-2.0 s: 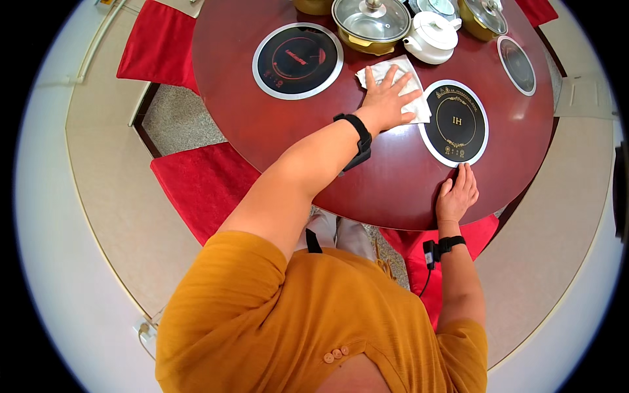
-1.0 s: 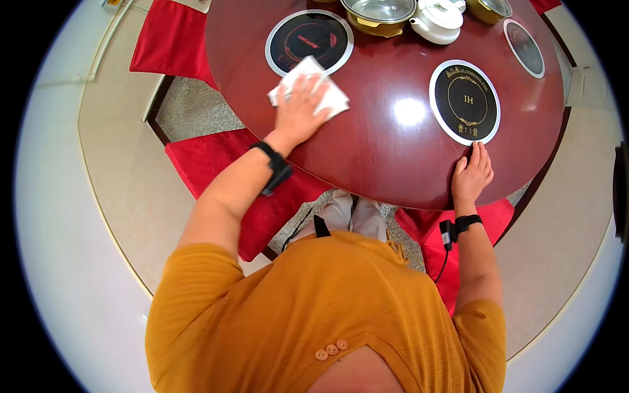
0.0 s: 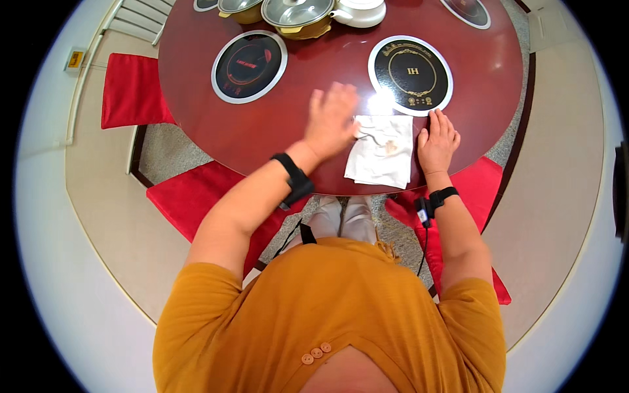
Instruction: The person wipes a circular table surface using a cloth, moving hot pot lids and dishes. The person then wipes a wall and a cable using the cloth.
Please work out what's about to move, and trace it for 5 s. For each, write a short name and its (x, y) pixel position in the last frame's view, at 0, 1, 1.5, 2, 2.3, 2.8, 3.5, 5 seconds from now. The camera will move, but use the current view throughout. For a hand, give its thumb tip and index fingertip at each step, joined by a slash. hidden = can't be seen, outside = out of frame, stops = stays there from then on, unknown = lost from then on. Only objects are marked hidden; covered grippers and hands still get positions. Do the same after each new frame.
white cleaning cloth: (380, 150) (477, 89) (409, 19) (471, 45) (508, 90) (479, 120) (374, 171) (322, 147)
left hand: (358, 124)/(357, 96) (317, 106)/(311, 82) (313, 107)/(310, 80) (307, 108)/(304, 81) (308, 105)/(305, 80) (314, 98)/(308, 76) (332, 143)/(328, 127) (326, 175)/(322, 149)
right hand: (426, 130)/(433, 113) (462, 83)/(471, 71) (400, 24)/(392, 7) (466, 46)/(466, 32) (501, 87)/(509, 77) (466, 122)/(479, 107) (359, 196)/(358, 163) (338, 176)/(329, 150)

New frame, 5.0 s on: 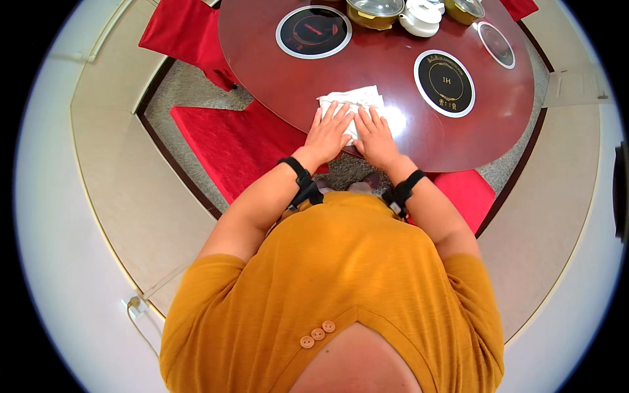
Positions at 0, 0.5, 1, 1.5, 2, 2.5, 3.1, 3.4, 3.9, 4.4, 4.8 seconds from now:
white cleaning cloth: (351, 112) (354, 116) (359, 109) (361, 110) (371, 58) (323, 81) (247, 46) (258, 60) (365, 122) (375, 68) (379, 48)
left hand: (348, 137)/(352, 113) (350, 147)/(356, 122) (355, 139)/(360, 112) (372, 128)/(380, 107) (386, 70)/(386, 52) (337, 96)/(337, 75) (261, 47)/(251, 36) (274, 66)/(265, 51) (377, 144)/(384, 120) (386, 84)/(392, 65) (394, 61)/(395, 43)
right hand: (357, 141)/(357, 115) (367, 150)/(362, 124) (367, 138)/(364, 117) (399, 126)/(401, 107) (399, 130)/(400, 111) (406, 129)/(406, 109) unknown

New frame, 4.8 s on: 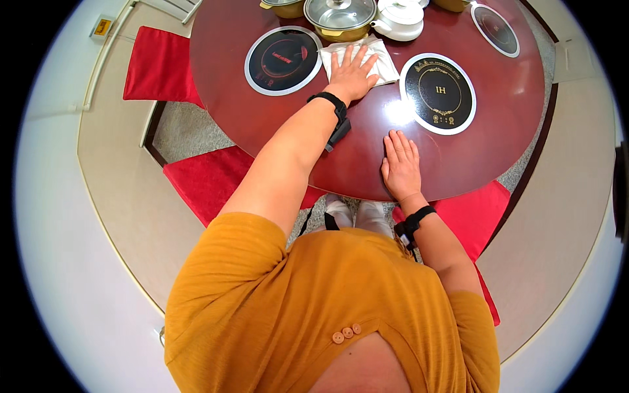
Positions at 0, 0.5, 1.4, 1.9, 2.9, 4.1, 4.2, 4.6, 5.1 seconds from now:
white cleaning cloth: (358, 64) (334, 102) (357, 138) (361, 138) (382, 68) (420, 172) (438, 164) (486, 134) (475, 79)
left hand: (377, 77)/(376, 55) (349, 119)/(350, 94) (318, 120)/(307, 97) (312, 125)/(301, 103) (310, 127)/(300, 105) (304, 123)/(295, 102) (301, 124)/(292, 104) (298, 130)/(291, 108) (298, 133)/(292, 109)

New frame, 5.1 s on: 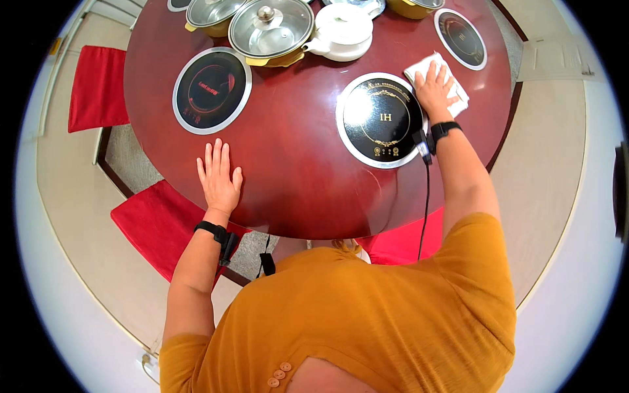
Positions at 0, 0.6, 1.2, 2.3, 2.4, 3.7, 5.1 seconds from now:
white cleaning cloth: (436, 85) (449, 73) (475, 144) (342, 176) (340, 178) (167, 263) (164, 144)
left hand: (236, 168)/(227, 144) (232, 167)/(223, 143) (235, 159)/(225, 137) (280, 258)/(285, 239) (276, 260)/(281, 242) (168, 222)/(174, 213) (126, 139)/(132, 131)
right hand: (417, 74)/(434, 63) (432, 64)/(443, 50) (464, 132)/(480, 123) (316, 182)/(327, 165) (315, 183)/(323, 167) (147, 262)/(147, 248) (153, 144)/(163, 125)

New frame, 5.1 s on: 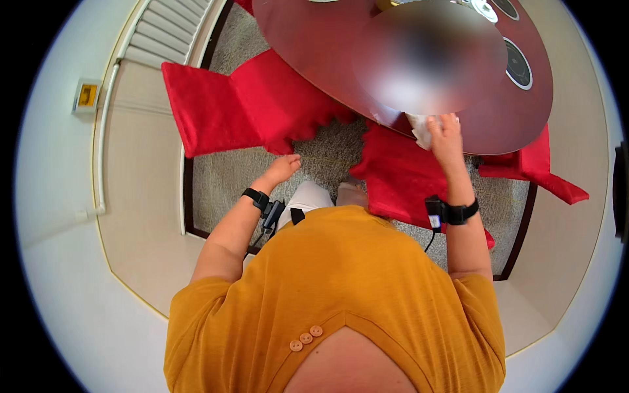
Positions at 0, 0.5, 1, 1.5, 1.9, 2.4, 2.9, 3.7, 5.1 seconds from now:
white cleaning cloth: (425, 127) (422, 112) (411, 108) (358, 42) (362, 15) (363, 10) (393, 46) (296, 25) (360, 25)
left hand: (299, 164)/(299, 157) (418, 129)/(433, 116) (412, 123)/(430, 109) (371, 67)/(383, 48) (382, 25)/(380, 7) (381, 21)/(381, 4) (409, 65)/(415, 45) (315, 34)/(313, 16) (374, 38)/(380, 24)
right hand: (430, 121)/(435, 103) (407, 173)/(414, 157) (392, 177)/(400, 162) (437, 123)/(456, 116) (436, 120)/(456, 115) unknown

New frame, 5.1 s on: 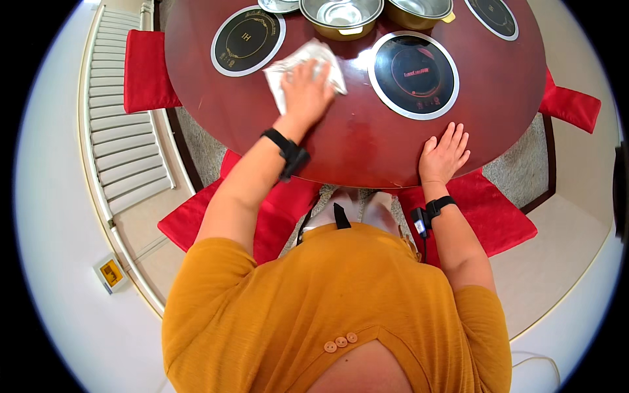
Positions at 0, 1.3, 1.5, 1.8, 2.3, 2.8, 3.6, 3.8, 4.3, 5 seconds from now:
white cleaning cloth: (306, 76) (367, 130) (299, 82) (363, 120) (267, 105) (311, 125) (424, 158) (422, 153) (479, 143) (451, 145)
left hand: (330, 85)/(327, 63) (379, 144)/(393, 126) (326, 91)/(328, 74) (379, 138)/(390, 118) (286, 107)/(279, 91) (334, 134)/(333, 115) (324, 103)/(317, 87) (322, 105)/(312, 85) stops

